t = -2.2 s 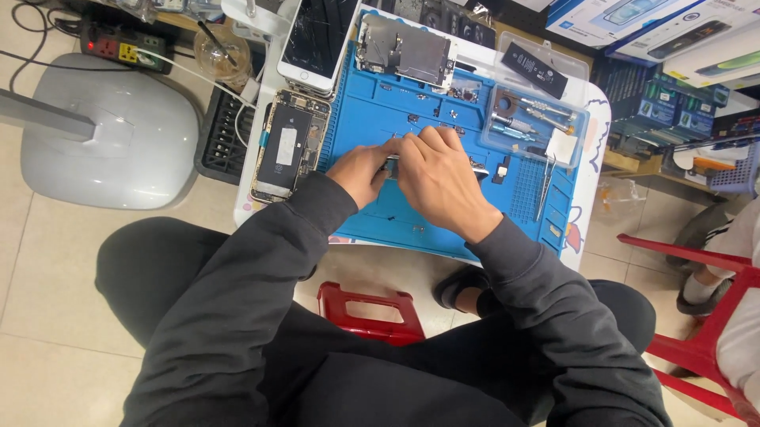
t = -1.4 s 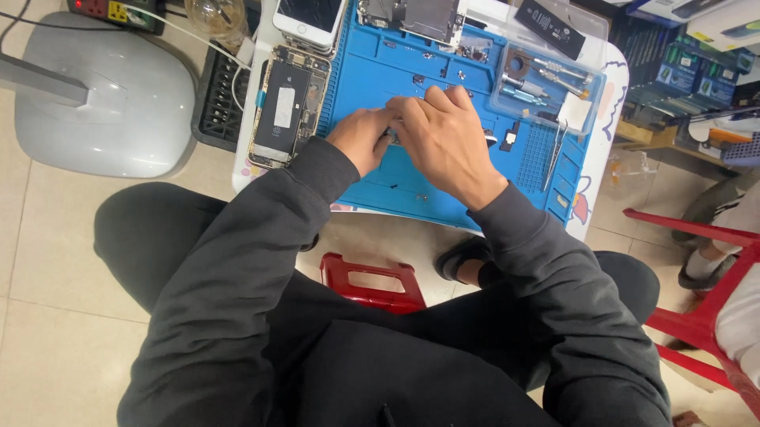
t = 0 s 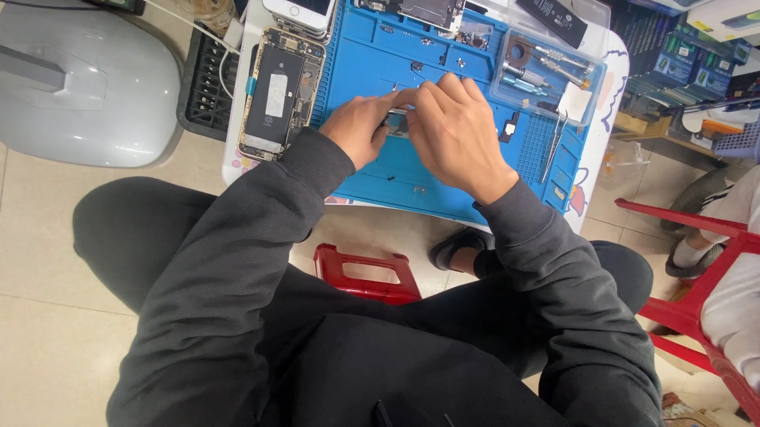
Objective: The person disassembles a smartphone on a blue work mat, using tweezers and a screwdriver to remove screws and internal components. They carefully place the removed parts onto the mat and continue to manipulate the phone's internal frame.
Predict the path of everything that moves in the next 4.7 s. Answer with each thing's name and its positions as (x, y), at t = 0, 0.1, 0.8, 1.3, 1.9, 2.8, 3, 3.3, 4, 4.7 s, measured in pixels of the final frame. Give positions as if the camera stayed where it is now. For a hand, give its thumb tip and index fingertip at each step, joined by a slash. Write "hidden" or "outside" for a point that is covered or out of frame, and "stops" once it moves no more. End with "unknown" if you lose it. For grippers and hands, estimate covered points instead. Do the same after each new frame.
metal tweezers: (553, 147) (553, 147) (553, 147) (553, 147) (557, 170) (438, 180) (435, 180) (433, 181) (434, 184) (440, 181)
silver precision screwdriver: hidden hidden (576, 69) (562, 84) (554, 84) stops
left hand: (381, 126)/(408, 90) (382, 126)/(405, 106) (384, 128)/(402, 117) stops
right hand: (420, 107)/(408, 104) (428, 103)/(415, 100) (592, 78)/(590, 72) (580, 106)/(583, 106) (573, 143)/(566, 138) (422, 179)/(416, 175) stops

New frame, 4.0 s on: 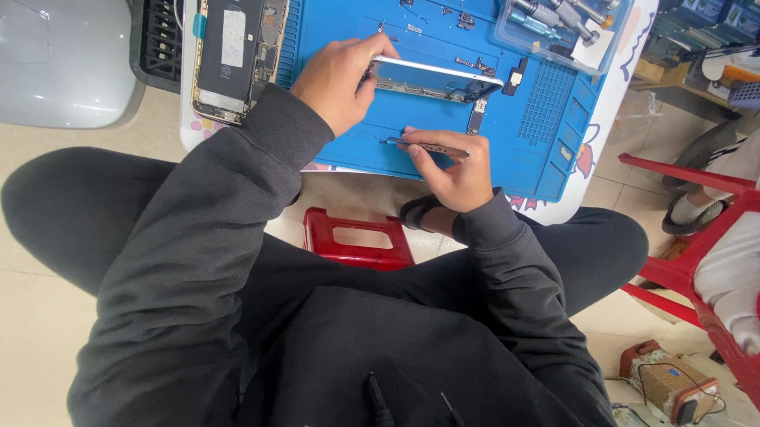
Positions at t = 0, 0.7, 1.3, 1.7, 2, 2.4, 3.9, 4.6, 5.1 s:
metal tweezers: (429, 146) (436, 143) (438, 126) (427, 122) stops
right hand: (412, 145)/(405, 138) (414, 141)/(408, 134) (412, 128)/(414, 126) (398, 126)/(404, 132) stops

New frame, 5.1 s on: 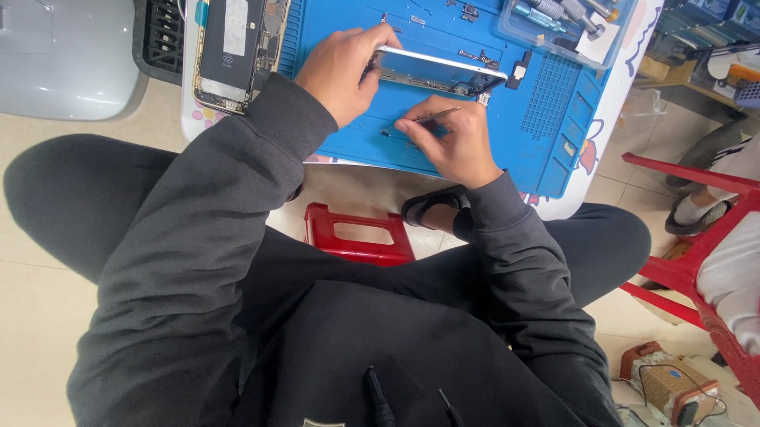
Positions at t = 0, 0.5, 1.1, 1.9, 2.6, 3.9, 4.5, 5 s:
metal tweezers: (425, 117) (422, 120) (407, 112) (404, 111) (403, 112) (390, 114) (390, 114) (395, 108)
right hand: (397, 122)/(400, 123) (393, 126)/(397, 124) (377, 118)/(381, 119) (376, 119)/(379, 119) (376, 119)/(380, 120) (364, 121)/(367, 119) (363, 120)/(367, 120) (370, 114)/(374, 115)

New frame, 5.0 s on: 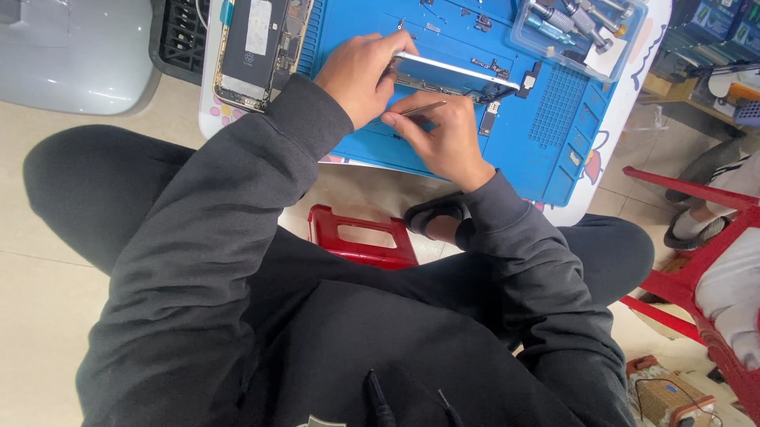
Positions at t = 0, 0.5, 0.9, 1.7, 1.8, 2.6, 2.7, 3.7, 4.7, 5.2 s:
metal tweezers: (410, 111) (414, 114) (414, 114) (413, 114) (413, 114) (419, 114) (420, 116) (408, 120) (460, 110) (436, 95)
right hand: (385, 116)/(388, 117) (386, 117)/(392, 118) (387, 116)/(392, 118) (386, 117)/(390, 118) (386, 116)/(391, 119) (392, 118)/(396, 118) (392, 121)/(395, 122) (385, 124)/(386, 123) (431, 103)/(434, 97) (415, 88)/(416, 84)

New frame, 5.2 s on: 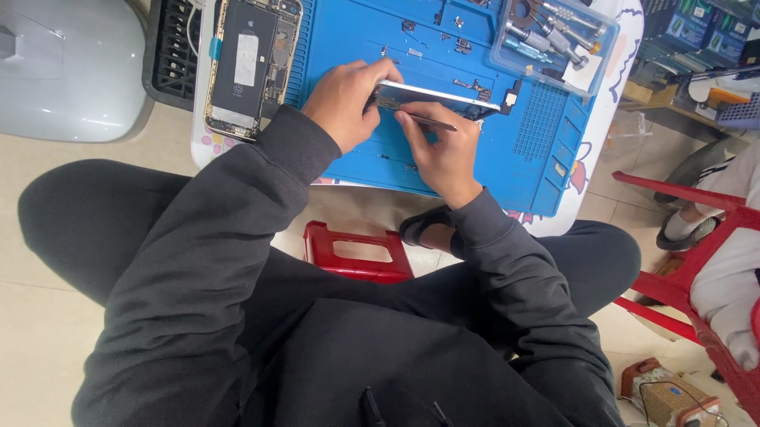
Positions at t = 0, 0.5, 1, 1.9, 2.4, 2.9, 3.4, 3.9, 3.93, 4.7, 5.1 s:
metal tweezers: (422, 120) (420, 118) (421, 117) (414, 116) (427, 137) (431, 140) (431, 139) (429, 141) (430, 140) outside outside
right hand: (401, 114)/(402, 109) (400, 111)/(401, 109) (401, 111)/(401, 110) (395, 111)/(395, 108) (406, 133)/(407, 130) (409, 136)/(410, 132) (412, 131)/(410, 129) (411, 134)/(409, 132) (412, 134)/(410, 132) outside/(422, 3) outside

